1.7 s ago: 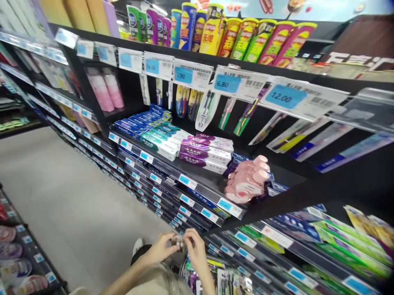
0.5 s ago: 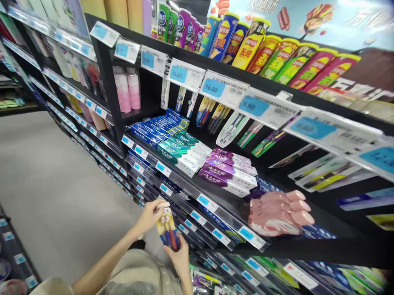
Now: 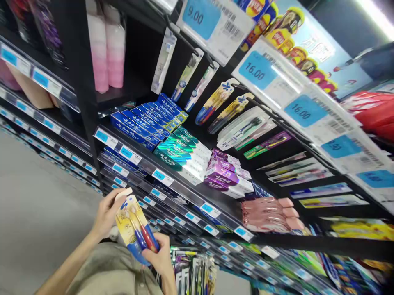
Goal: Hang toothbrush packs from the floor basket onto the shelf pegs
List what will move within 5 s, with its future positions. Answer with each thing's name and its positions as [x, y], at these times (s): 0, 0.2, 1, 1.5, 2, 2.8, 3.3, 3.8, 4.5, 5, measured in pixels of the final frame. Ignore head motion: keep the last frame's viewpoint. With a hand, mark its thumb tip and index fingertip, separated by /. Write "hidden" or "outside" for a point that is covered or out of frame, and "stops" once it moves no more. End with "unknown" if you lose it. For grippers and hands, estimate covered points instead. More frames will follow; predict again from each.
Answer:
yellow twin pack with blue and red toothbrushes: [135, 229] [136, 224] [151, 215] [190, 182] [201, 178] [230, 148] [221, 143] [217, 133] [218, 121] [219, 115]
left hand: [128, 197]/[128, 196] [125, 191]/[127, 191] [146, 182]/[151, 181] [187, 145]/[198, 141] [202, 140]/[211, 134] [246, 95]/[259, 86] [244, 95]/[242, 84] [222, 122]/[232, 95] unknown

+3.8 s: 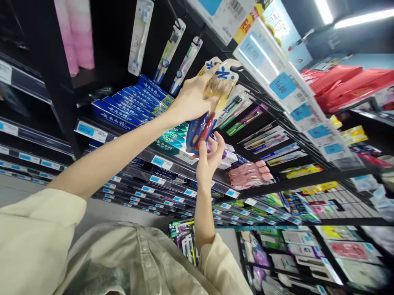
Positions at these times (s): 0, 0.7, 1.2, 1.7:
yellow twin pack with blue and red toothbrushes: [211, 111] [208, 100] [207, 94] hidden
right hand: [202, 141]/[214, 132] [208, 205]/[203, 202] [204, 209]/[198, 207] [173, 235]/[173, 228]

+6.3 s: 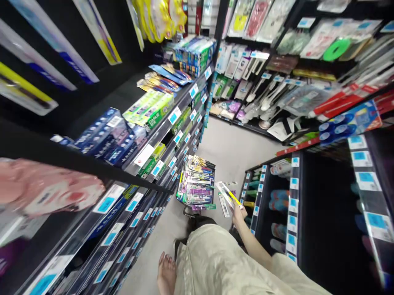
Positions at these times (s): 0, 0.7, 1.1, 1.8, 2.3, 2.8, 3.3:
white pack with yellow and grey toothbrushes: [229, 195] [193, 169] [168, 201] [130, 281] [112, 294] hidden hidden
left hand: [163, 258]/[162, 254] [150, 254]/[150, 246] [156, 257]/[159, 249] outside outside unknown
right hand: [232, 194]/[233, 198] [196, 191]/[196, 175] [182, 216]/[172, 203] [157, 278]/[151, 265] [162, 262]/[158, 258] [174, 239]/[171, 235] [179, 221]/[176, 217]

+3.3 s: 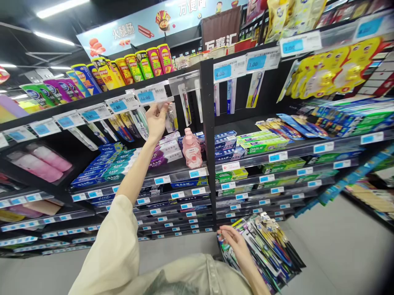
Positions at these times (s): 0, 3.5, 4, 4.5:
left hand: [166, 102]/[168, 102] [184, 252]/[190, 254] [207, 254]/[212, 250] outside
right hand: [223, 230]/[220, 229] [227, 285]/[227, 282] outside outside

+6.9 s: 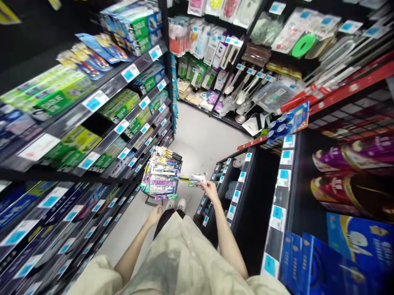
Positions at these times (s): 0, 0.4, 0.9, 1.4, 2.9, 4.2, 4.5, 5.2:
white pack with yellow and grey toothbrushes: [193, 179] [173, 203] [144, 211] [116, 227] hidden outside outside outside
right hand: [199, 180]/[199, 184] [174, 188]/[176, 193] [140, 215]/[146, 201] [118, 250]/[125, 236] unknown

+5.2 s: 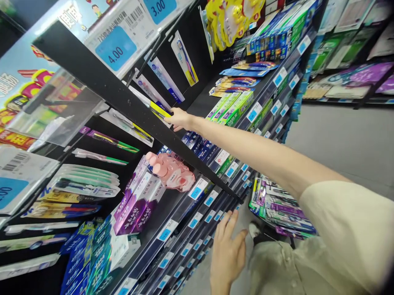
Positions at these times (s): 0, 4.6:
right hand: [164, 119]/[168, 112] outside

